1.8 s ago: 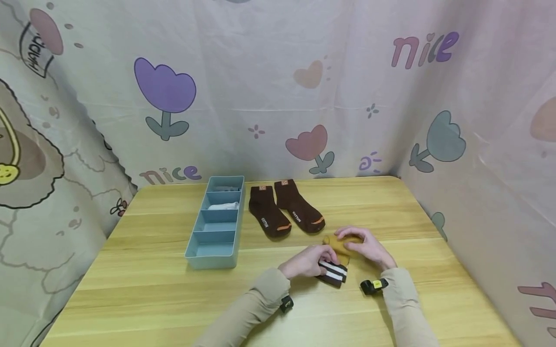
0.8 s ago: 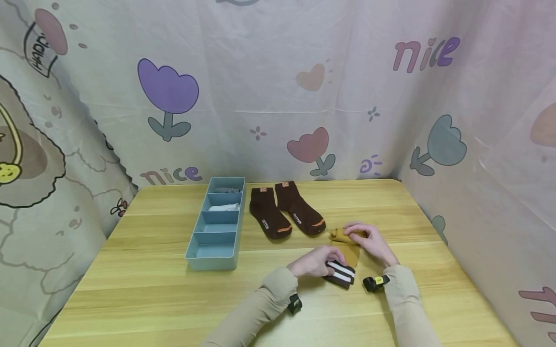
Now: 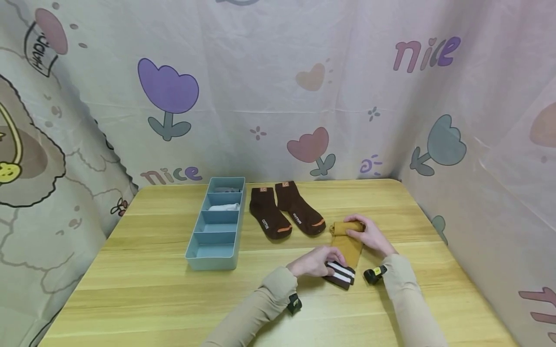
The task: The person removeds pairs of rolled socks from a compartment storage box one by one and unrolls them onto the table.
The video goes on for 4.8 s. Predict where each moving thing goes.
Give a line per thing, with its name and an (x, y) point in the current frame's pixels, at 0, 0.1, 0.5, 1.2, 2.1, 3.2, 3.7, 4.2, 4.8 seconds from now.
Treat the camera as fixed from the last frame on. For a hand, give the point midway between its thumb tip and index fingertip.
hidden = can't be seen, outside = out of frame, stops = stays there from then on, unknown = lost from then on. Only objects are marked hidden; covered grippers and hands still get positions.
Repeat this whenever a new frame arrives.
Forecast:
yellow sock with striped cuff: (347, 249) (347, 248) (348, 249) (348, 242) (348, 240) (348, 240) (348, 239) (347, 240) (356, 240)
right hand: (341, 228) (341, 227) (339, 232) (340, 216) (339, 212) (334, 208) (334, 209) (334, 211) (353, 214)

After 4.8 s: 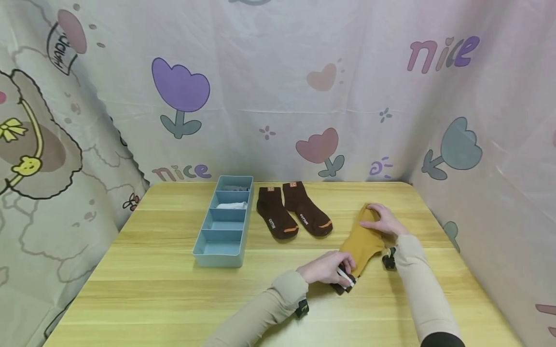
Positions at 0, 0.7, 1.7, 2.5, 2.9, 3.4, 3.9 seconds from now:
yellow sock with striped cuff: (363, 243) (383, 240) (386, 232) (369, 228) (366, 225) (361, 222) (359, 222)
left hand: (348, 280) (350, 256) (365, 230) (358, 220) (362, 223) (351, 220) (348, 221)
right hand: (361, 216) (407, 231) (418, 250) (387, 261) (380, 254) (384, 253) (378, 252)

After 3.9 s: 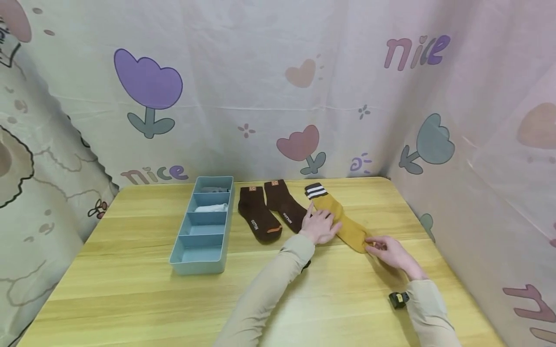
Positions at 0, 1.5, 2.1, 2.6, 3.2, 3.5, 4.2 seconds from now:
left hand: (332, 219) (323, 213) (329, 216) (324, 213) (311, 201) (310, 205) (309, 207)
right hand: (362, 248) (359, 245) (359, 246) (360, 232) (356, 233) stops

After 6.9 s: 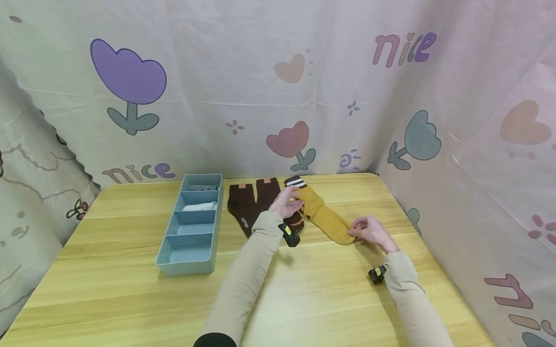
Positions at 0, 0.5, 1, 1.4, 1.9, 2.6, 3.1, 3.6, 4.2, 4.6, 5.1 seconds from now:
yellow sock with striped cuff: (321, 213) (321, 213) (321, 212) (322, 211) (327, 208) (344, 185) (349, 210) stops
yellow sock with striped cuff: hidden hidden hidden hidden (325, 225) (325, 225) (325, 225) (311, 203) (312, 204) (328, 224) (318, 217)
left hand: (295, 192) (297, 192) (300, 195) (298, 194) (301, 188) (318, 168) (331, 203) (334, 213) (333, 213) (326, 205) (318, 197)
right hand: (347, 233) (345, 233) (343, 234) (344, 231) (351, 222) (374, 199) (376, 225) (357, 223) (352, 227) (350, 229) (346, 223)

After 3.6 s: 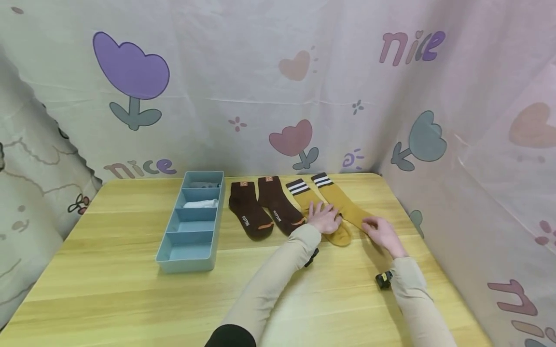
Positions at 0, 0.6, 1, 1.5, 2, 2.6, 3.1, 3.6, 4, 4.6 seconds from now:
yellow sock with striped cuff: (313, 203) (314, 205) (330, 225) (320, 217) stops
left hand: (336, 214) (334, 214) (328, 205) (320, 197) (274, 188) (161, 210) (166, 217) stops
right hand: (359, 224) (354, 228) (352, 230) (347, 223) (312, 211) (216, 200) (184, 200) (183, 206) (182, 208) (185, 200)

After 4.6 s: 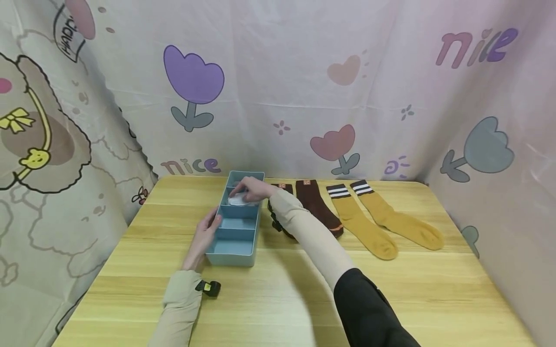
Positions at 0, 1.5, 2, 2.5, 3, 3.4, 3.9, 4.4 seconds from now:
pair of white socks: (239, 200) (309, 280) (311, 281) (315, 288) (315, 289) (311, 290) (309, 289) (307, 287)
left hand: (212, 212) (276, 255) (290, 275) (295, 276) (299, 290) (295, 291) (291, 302) (286, 303)
right hand: (229, 198) (302, 275) (306, 282) (308, 283) (310, 282) (310, 280) (301, 273) (300, 271)

